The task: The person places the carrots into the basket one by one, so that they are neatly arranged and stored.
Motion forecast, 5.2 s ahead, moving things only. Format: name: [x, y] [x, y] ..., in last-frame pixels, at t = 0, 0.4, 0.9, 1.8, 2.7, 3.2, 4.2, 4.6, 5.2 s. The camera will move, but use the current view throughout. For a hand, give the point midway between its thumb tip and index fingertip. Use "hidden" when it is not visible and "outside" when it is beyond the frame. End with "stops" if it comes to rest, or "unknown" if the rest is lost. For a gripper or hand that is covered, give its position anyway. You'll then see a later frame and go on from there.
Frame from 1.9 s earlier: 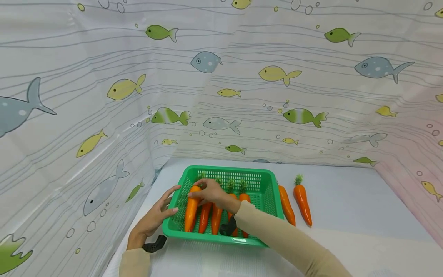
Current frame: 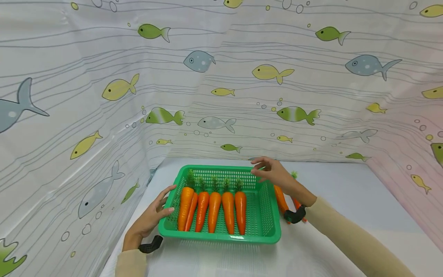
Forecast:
glossy deep orange carrot: [298, 203] [298, 203] [298, 203] [295, 199] [297, 187] [288, 182] [266, 183] [254, 187] [235, 190]
right hand: [249, 168] [274, 176] [289, 182] [286, 188] [290, 173] [282, 167] [258, 169] [247, 172] [228, 177]

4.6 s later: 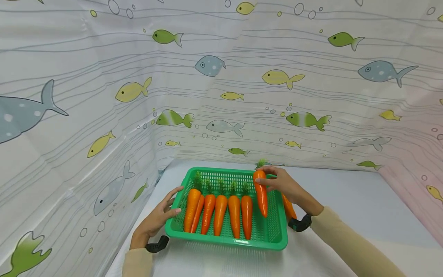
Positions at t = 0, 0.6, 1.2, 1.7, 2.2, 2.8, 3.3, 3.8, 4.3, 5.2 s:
glossy deep orange carrot: [261, 192] [242, 194] [223, 201] [211, 206] [208, 209] [203, 211] stops
right hand: [254, 176] [234, 180] [216, 187] [206, 192] [202, 195] [203, 193] [226, 175] [259, 170] [282, 179] [278, 194]

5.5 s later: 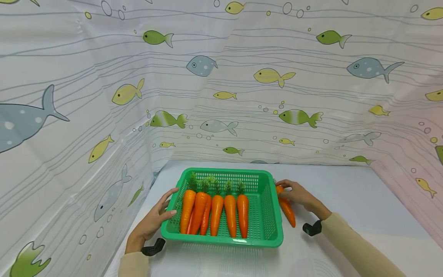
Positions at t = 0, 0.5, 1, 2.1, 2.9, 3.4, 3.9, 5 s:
orange carrot: [286, 205] [286, 207] [289, 204] [290, 186] [271, 189] [254, 194] [241, 200] [219, 211]
right hand: [274, 191] [273, 193] [280, 190] [284, 170] [264, 171] [249, 177] [235, 182] [213, 195]

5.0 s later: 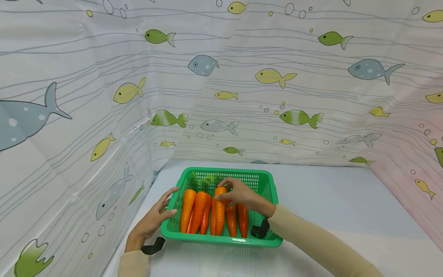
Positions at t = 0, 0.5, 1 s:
orange carrot: [220, 209] [214, 210] [209, 212]

